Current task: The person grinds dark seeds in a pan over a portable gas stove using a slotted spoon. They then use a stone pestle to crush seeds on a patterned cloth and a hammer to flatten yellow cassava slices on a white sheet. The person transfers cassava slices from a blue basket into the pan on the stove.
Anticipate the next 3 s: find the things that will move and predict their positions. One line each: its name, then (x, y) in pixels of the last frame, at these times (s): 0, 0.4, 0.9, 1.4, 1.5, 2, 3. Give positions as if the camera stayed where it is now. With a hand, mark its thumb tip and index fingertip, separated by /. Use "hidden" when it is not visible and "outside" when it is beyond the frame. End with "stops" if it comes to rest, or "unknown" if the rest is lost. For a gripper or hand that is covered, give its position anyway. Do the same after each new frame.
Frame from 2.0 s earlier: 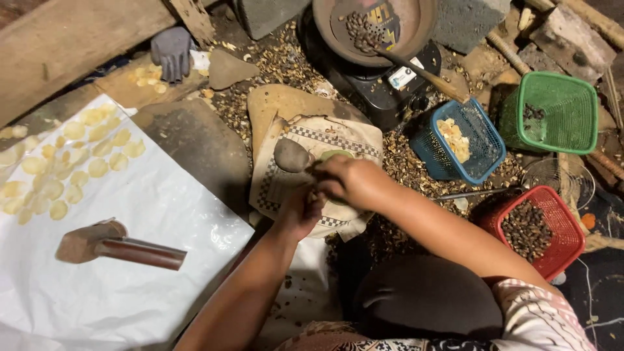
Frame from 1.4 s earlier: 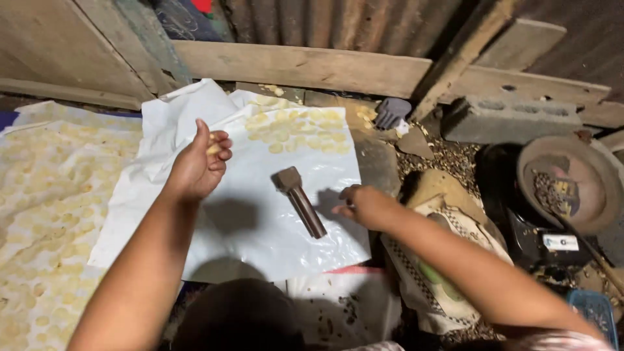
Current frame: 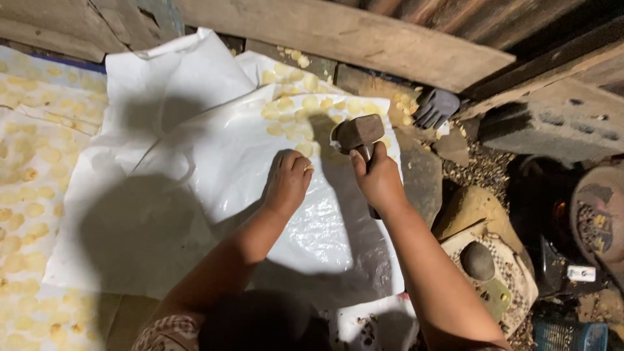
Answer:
metal hammer: (364, 148) (369, 151) (339, 171) (332, 161) (342, 148) (310, 169) (312, 154)
left hand: (311, 173)/(308, 165) (314, 175)/(313, 167) (298, 174)/(293, 173) (290, 172)/(290, 157) (292, 172)/(289, 156) (273, 175)/(269, 159) (272, 174)/(270, 159)
right hand: (350, 158)/(366, 161) (357, 162)/(372, 170) (328, 179)/(345, 179) (322, 170)/(336, 175) (333, 162)/(344, 170) (305, 187)/(324, 187) (303, 169)/(322, 169)

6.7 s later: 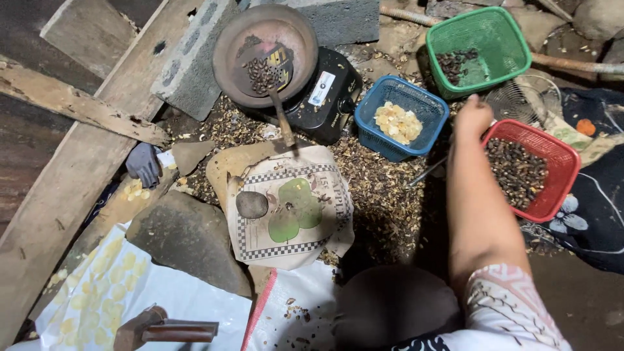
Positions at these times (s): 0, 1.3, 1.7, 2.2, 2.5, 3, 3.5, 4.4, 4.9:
round stone pestle: (252, 204) (252, 204) (252, 204) (252, 204) (252, 204) (252, 204) (252, 204) (285, 238) (291, 241)
slotted spoon with wooden handle: (275, 98) (258, 94) (248, 106) (240, 112) (248, 108) (236, 88) (267, 102) (270, 94) (270, 94)
green plastic basket: (477, 52) (407, 17) (294, 15) (342, 7) (456, 29) (442, 42) stops
blue plastic basket with yellow slices: (401, 119) (401, 119) (401, 119) (401, 119) (401, 119) (401, 119) (401, 119) (413, 128) (422, 133)
right hand: (470, 98)/(471, 105) (414, 63)/(420, 50) (312, 52)/(306, 39) (346, 38)/(350, 29) (445, 66)/(448, 69) (459, 137)/(463, 140) (284, 136)/(279, 151) (453, 140)/(452, 139) (468, 148)/(465, 143)

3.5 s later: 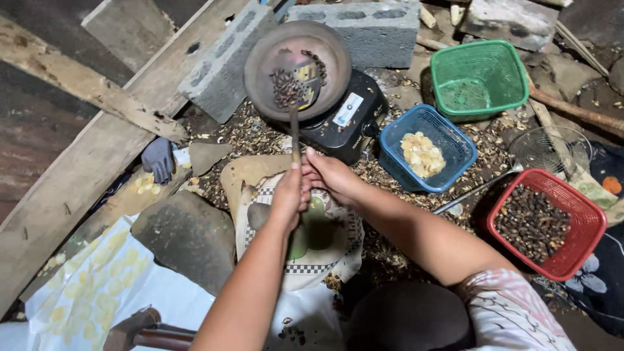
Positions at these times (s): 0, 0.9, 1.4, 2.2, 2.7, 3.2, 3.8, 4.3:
round stone pestle: (258, 215) (291, 249) (297, 253) (297, 259) (280, 262) stops
slotted spoon with wooden handle: (293, 112) (297, 105) (297, 105) (297, 105) (297, 105) (301, 107) (306, 73) (333, 69)
blue plastic basket with yellow slices: (427, 149) (432, 155) (440, 162) (432, 146) stops
wire mesh strainer: (519, 168) (519, 168) (519, 168) (505, 168) (274, 101) (202, 112) (255, 110) (225, 83)
left hand: (291, 163)/(309, 171) (300, 265)/(297, 235) (306, 271)/(303, 242) (318, 272)/(303, 236) (313, 229)/(313, 211) (231, 192)/(244, 185) (260, 159)/(273, 160) (222, 145)/(239, 147)
right hand: (307, 148)/(298, 162) (472, 174)/(471, 172) (485, 183)/(483, 178) (484, 175)/(484, 162) (291, 184)/(277, 152) (318, 136)/(321, 128) (339, 133)/(335, 107) (360, 108)/(355, 93)

